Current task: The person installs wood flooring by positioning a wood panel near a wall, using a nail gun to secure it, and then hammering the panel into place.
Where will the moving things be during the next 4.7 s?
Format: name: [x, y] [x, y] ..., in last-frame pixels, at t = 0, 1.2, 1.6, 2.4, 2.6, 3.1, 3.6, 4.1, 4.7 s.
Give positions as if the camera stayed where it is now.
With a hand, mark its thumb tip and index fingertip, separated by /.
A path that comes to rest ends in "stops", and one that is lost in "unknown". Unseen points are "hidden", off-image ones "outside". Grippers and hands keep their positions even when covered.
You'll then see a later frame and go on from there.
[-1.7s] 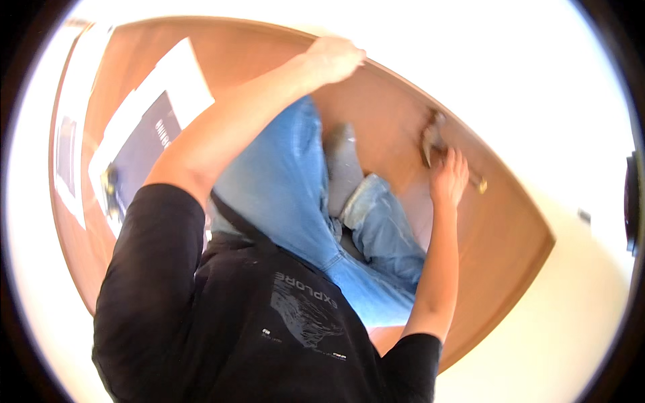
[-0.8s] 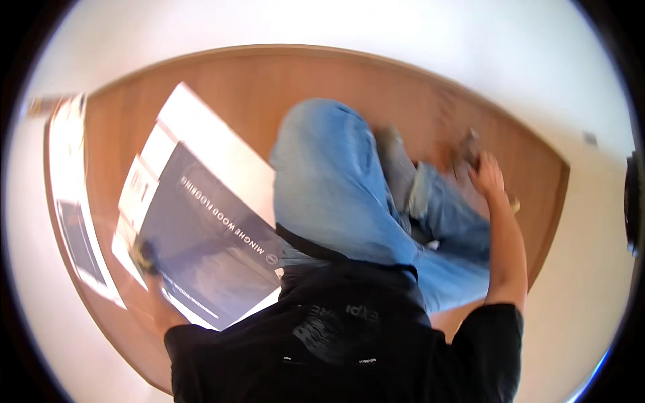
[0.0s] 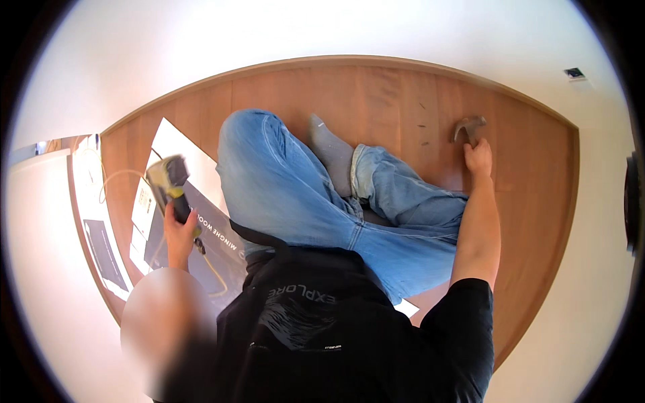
yellow pneumatic nail gun with air hose: [173, 189] [249, 138] [335, 103] [396, 107] stops
left hand: [194, 212]/[179, 201] [253, 179]/[241, 160] [338, 146]/[329, 124] [360, 103]/[354, 95] [358, 100]/[354, 92] [356, 100]/[351, 93] stops
right hand: [469, 145]/[478, 141] [401, 77]/[413, 89] [352, 121]/[345, 108] [405, 105]/[403, 105] [406, 104]/[403, 104] [402, 104]/[401, 105] stops

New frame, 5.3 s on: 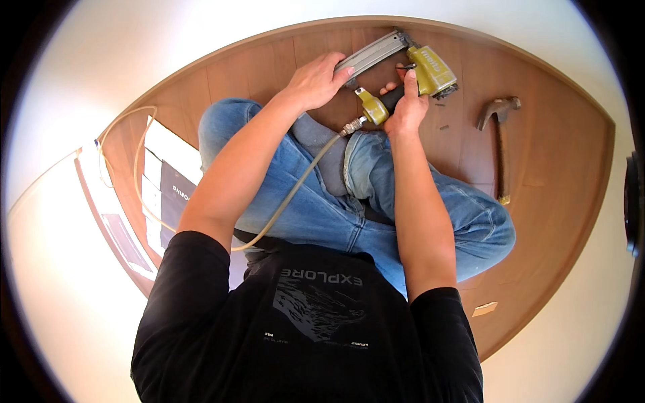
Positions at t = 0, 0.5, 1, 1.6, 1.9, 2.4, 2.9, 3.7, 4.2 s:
claw hammer with wooden handle: [502, 139] [502, 139] [502, 139] [502, 139] [502, 139] [502, 139] [502, 139] [502, 139] [517, 126]
yellow pneumatic nail gun with air hose: [402, 77] [381, 82] [161, 219] [212, 259] [210, 255] [276, 307] stops
left hand: [351, 68]/[340, 59] [332, 87]/[317, 62] [168, 220]/[167, 220] [218, 261]/[223, 260] [211, 260]/[214, 263] [160, 202]/[156, 197] [249, 175]/[246, 161] [343, 115]/[365, 126] [195, 198]/[198, 194]
right hand: [412, 70]/[409, 69] [375, 89]/[371, 85] [383, 30]/[385, 25] [434, 63]/[439, 56] [454, 74]/[459, 69] [445, 92]/[446, 86] [453, 126]/[454, 120] [379, 132]/[385, 126] [510, 130]/[517, 118]

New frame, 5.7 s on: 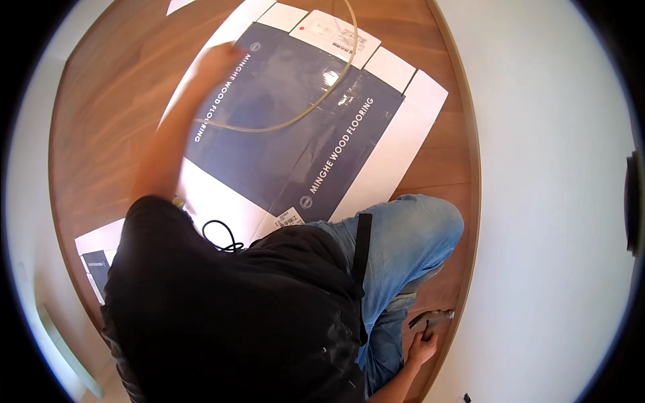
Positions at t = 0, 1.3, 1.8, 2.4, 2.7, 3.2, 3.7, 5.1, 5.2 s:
claw hammer with wooden handle: [427, 330] [363, 61] [384, 16] outside outside outside outside outside outside
left hand: [240, 52]/[233, 55] [251, 52]/[252, 53] [253, 59]/[254, 56] [250, 66]/[252, 62] [285, 35]/[285, 36] outside outside outside outside
right hand: [423, 332]/[428, 334] [366, 73]/[365, 62] [390, 28]/[391, 22] outside outside outside outside outside outside

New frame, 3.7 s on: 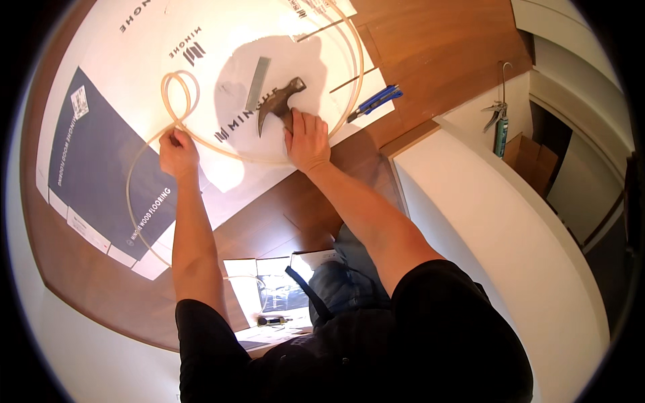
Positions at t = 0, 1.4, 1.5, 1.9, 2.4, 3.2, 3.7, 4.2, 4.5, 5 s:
claw hammer with wooden handle: [288, 120] [304, 156] [311, 169] [406, 316] [421, 229] [411, 207] [403, 214] [414, 224] [391, 218] [357, 212]
left hand: [178, 129]/[174, 131] [184, 120]/[180, 115] [185, 120]/[182, 114] [194, 122]/[190, 115] [195, 119]/[192, 114] [201, 119]/[199, 113] [382, 153]/[389, 128] [383, 154]/[390, 136] [382, 150]/[389, 130] [381, 149]/[390, 132]
right hand: [287, 132]/[295, 108] [296, 167]/[310, 147] [303, 181]/[319, 160] [407, 307]/[418, 305] [441, 229]/[433, 227] [422, 199]/[419, 200] [410, 203]/[410, 202] [418, 224]/[423, 222] [383, 218]/[396, 219] [356, 220]/[363, 210]

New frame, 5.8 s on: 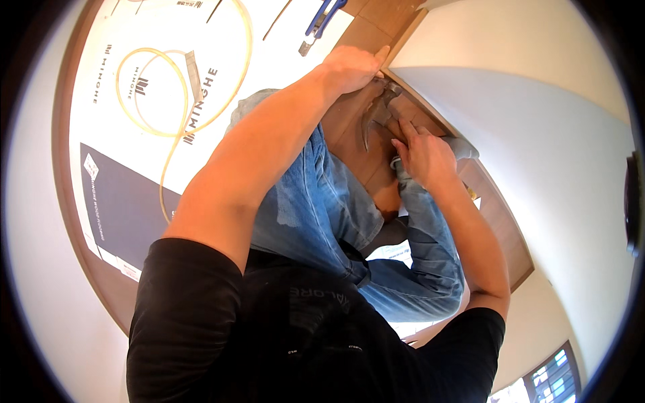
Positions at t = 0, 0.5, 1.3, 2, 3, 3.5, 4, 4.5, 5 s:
claw hammer with wooden handle: [402, 136] [403, 138] [403, 135] [380, 146] [373, 145] stops
left hand: [372, 66]/[386, 45] [381, 75]/[386, 49] [367, 68]/[387, 47] [378, 72]/[388, 51] [304, 39]/[301, 40] [407, 17]/[399, 13] [424, 25]/[421, 13] [421, 20]/[423, 11] [418, 22]/[420, 11]
right hand: [400, 142]/[406, 120] [401, 143]/[405, 119] [398, 142]/[405, 119] [373, 153]/[387, 127] [368, 145]/[387, 131] [403, 107]/[413, 87] [405, 118]/[412, 90] [404, 116]/[412, 90] [401, 111]/[410, 87]

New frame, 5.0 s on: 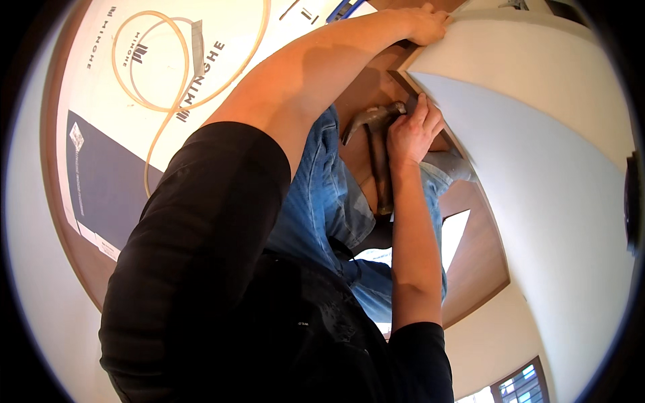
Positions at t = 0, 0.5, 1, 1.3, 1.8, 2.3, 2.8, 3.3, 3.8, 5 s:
claw hammer with wooden handle: [379, 147] [379, 147] [379, 147] [379, 147] [379, 147] [379, 147] [379, 147] [382, 155] [496, 186] [480, 149]
left hand: [440, 30]/[445, 19] [443, 28]/[439, 14] [445, 34]/[442, 21] [446, 33]/[442, 21] [447, 33]/[446, 9] [432, 42]/[430, 25] [411, 78]/[401, 46] [404, 82]/[404, 40] [405, 85]/[407, 42] [387, 46]/[389, 34]
right hand: [409, 116]/[422, 93] [406, 117]/[422, 94] [410, 118]/[423, 95] [410, 121]/[423, 96] [406, 121]/[422, 95] [405, 119]/[421, 95] [409, 130]/[422, 113] [378, 164]/[393, 148] [513, 179]/[502, 171] [496, 137]/[483, 137]

